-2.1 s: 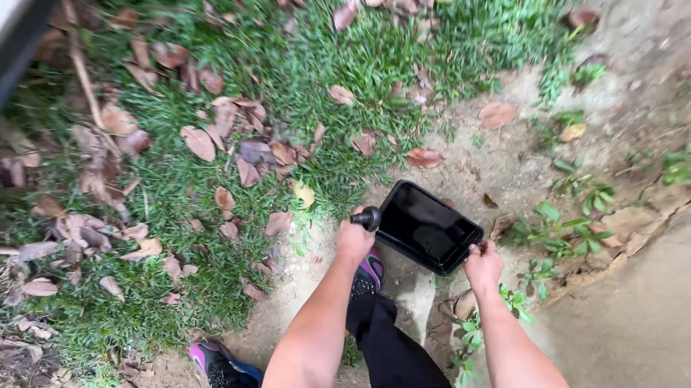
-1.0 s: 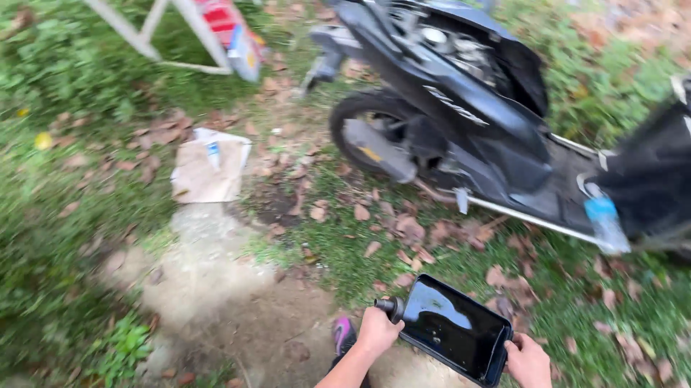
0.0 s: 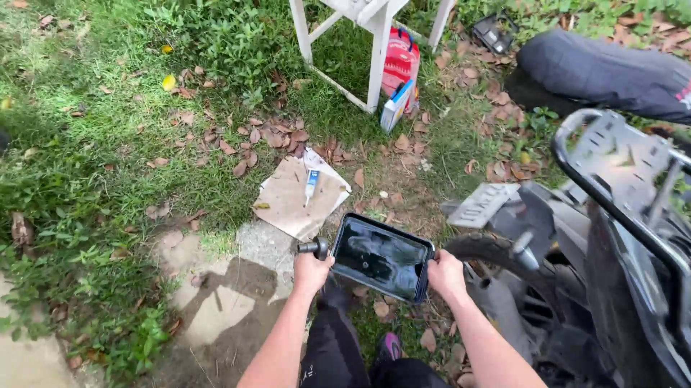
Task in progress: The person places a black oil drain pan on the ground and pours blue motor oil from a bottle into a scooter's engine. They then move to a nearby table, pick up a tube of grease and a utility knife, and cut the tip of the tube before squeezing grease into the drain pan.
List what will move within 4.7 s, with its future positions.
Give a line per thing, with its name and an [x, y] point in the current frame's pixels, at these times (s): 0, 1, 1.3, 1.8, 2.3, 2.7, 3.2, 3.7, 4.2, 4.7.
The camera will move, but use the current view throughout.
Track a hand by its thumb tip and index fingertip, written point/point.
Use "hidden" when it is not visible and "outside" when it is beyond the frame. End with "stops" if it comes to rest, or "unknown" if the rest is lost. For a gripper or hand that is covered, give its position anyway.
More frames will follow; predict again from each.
black oil drain pan: [381, 258] [355, 143] [355, 140] [352, 135] [344, 127] stops
black ratchet wrench: [313, 248] [315, 144] [323, 135] [324, 128] [316, 120] [308, 129] [306, 137] [313, 139] [366, 216] [373, 348]
blue cardboard box: [396, 106] [396, 106] [396, 106] [396, 106] [396, 106] [396, 106] [404, 107] [406, 144] [362, 235] [374, 360]
left hand: [331, 260]/[326, 257] [324, 148]/[319, 147] [330, 143]/[326, 144] [329, 136]/[325, 137] [320, 127]/[315, 127] [316, 136]/[307, 133] [313, 141]/[306, 133] [324, 144]/[327, 138] [354, 229]/[351, 233] [357, 362]/[361, 353]
right hand: [430, 261]/[432, 262] [385, 157]/[387, 160] [381, 152]/[383, 154] [378, 147]/[378, 149] [366, 137]/[369, 139] [367, 153]/[369, 161] [415, 110]/[419, 112] [414, 153]/[414, 159] [372, 249]/[370, 249] outside

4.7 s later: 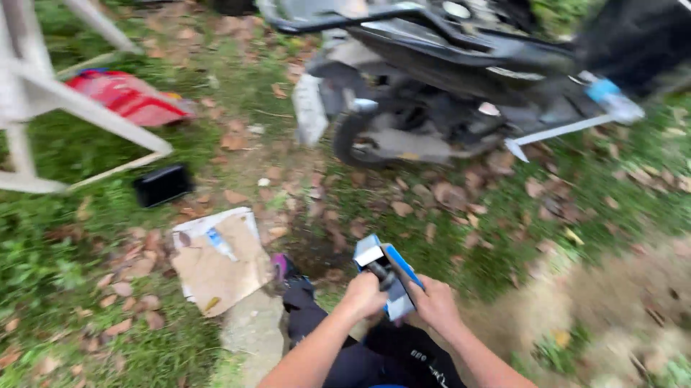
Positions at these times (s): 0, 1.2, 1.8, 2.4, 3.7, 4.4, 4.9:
black ratchet wrench: [379, 274] [457, 223] [427, 217] [411, 211] [411, 223] [412, 224] [405, 246]
blue cardboard box: [389, 278] [484, 213] [452, 208] [441, 200] [442, 199] [445, 200] [462, 198]
blue motor oil bottle: hidden [482, 220] [450, 212] hidden hidden [489, 213] [517, 241]
left hand: [384, 294]/[379, 286] [468, 237]/[479, 227] [442, 220]/[433, 216] [421, 212]/[414, 208] [418, 224]/[414, 223] [420, 231]/[416, 233] [417, 249]/[411, 255]
right hand: [410, 283]/[410, 290] [510, 229]/[509, 232] [466, 216]/[466, 219] [455, 215]/[458, 210] [435, 221]/[433, 224] [506, 232]/[510, 222] [532, 256]/[537, 249]

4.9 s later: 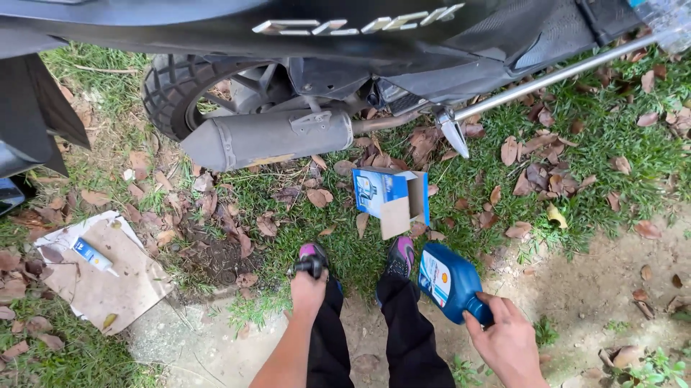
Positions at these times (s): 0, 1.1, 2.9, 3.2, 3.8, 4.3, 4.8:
black ratchet wrench: [310, 266] [274, 320] hidden [127, 352] outside outside outside
blue motor oil bottle: [451, 283] [435, 371] outside outside outside outside outside
left hand: [326, 272]/[320, 277] [282, 335]/[274, 332] unknown
right hand: [467, 315]/[480, 298] [457, 377]/[470, 340] outside outside outside outside outside

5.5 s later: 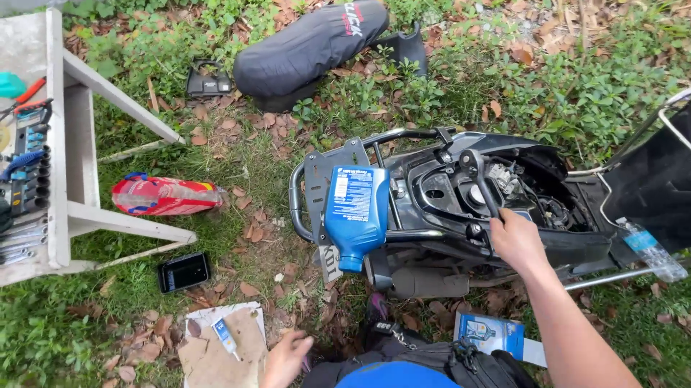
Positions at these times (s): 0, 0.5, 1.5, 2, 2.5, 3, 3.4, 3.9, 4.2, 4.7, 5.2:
black ratchet wrench: [485, 192] [381, 197] [121, 306] outside [23, 209] outside stops
left hand: [311, 336]/[303, 333] outside [183, 292]/[184, 293] [73, 239]/[70, 237] [66, 220]/[64, 219] [95, 262]/[90, 257] [51, 253]/[46, 250] [19, 214]/[4, 209] [19, 193]/[17, 190] outside [42, 187]/[31, 196]
right hand: [496, 218]/[491, 230] [415, 253]/[401, 217] [218, 326]/[212, 302] [250, 247]/[255, 230] [193, 201]/[198, 190] [173, 181]/[177, 173] [187, 186]/[192, 177] [135, 196]/[142, 194] [36, 181]/[42, 194] outside/[0, 211] [35, 134]/[51, 135]

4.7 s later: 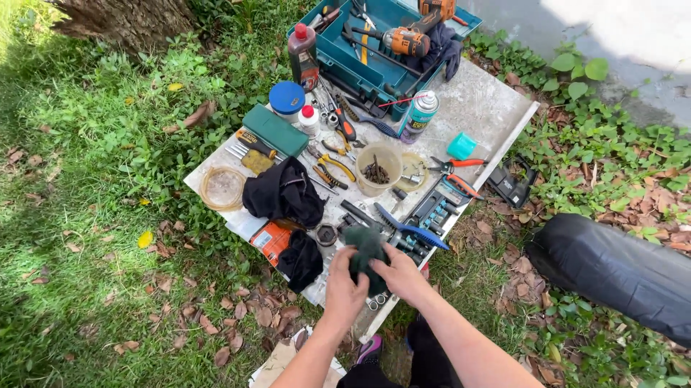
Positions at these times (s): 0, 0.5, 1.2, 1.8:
dark green rag: [367, 257] [355, 242] [338, 259] [344, 270]
left hand: [360, 273]/[359, 253] [388, 232]/[372, 223] [377, 230]/[370, 233] [383, 237]/[376, 235]
right hand: [370, 263]/[368, 250] [447, 222]/[446, 218] [483, 135]/[478, 132] [463, 107]/[459, 105]

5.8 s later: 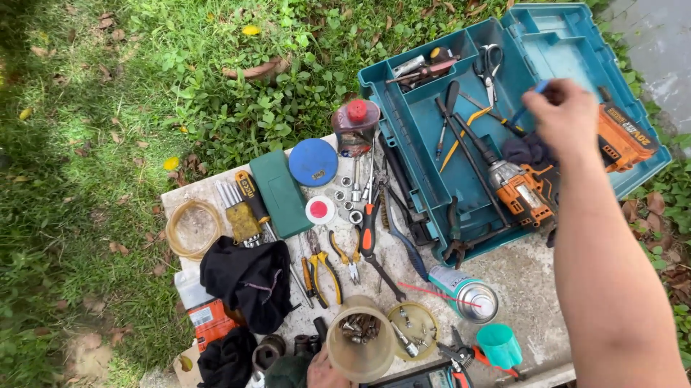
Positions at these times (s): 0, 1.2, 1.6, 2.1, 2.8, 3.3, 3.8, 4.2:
blue utility knife: [531, 99] outside outside outside outside outside outside outside
blue and white tube: hidden [245, 372] [245, 372] [245, 372] [245, 372] [245, 372] [239, 371] outside
left hand: [358, 371]/[350, 348] outside/[218, 386] outside outside outside outside [240, 387]/[231, 384] outside
right hand: [525, 105]/[535, 97] outside outside outside outside unknown

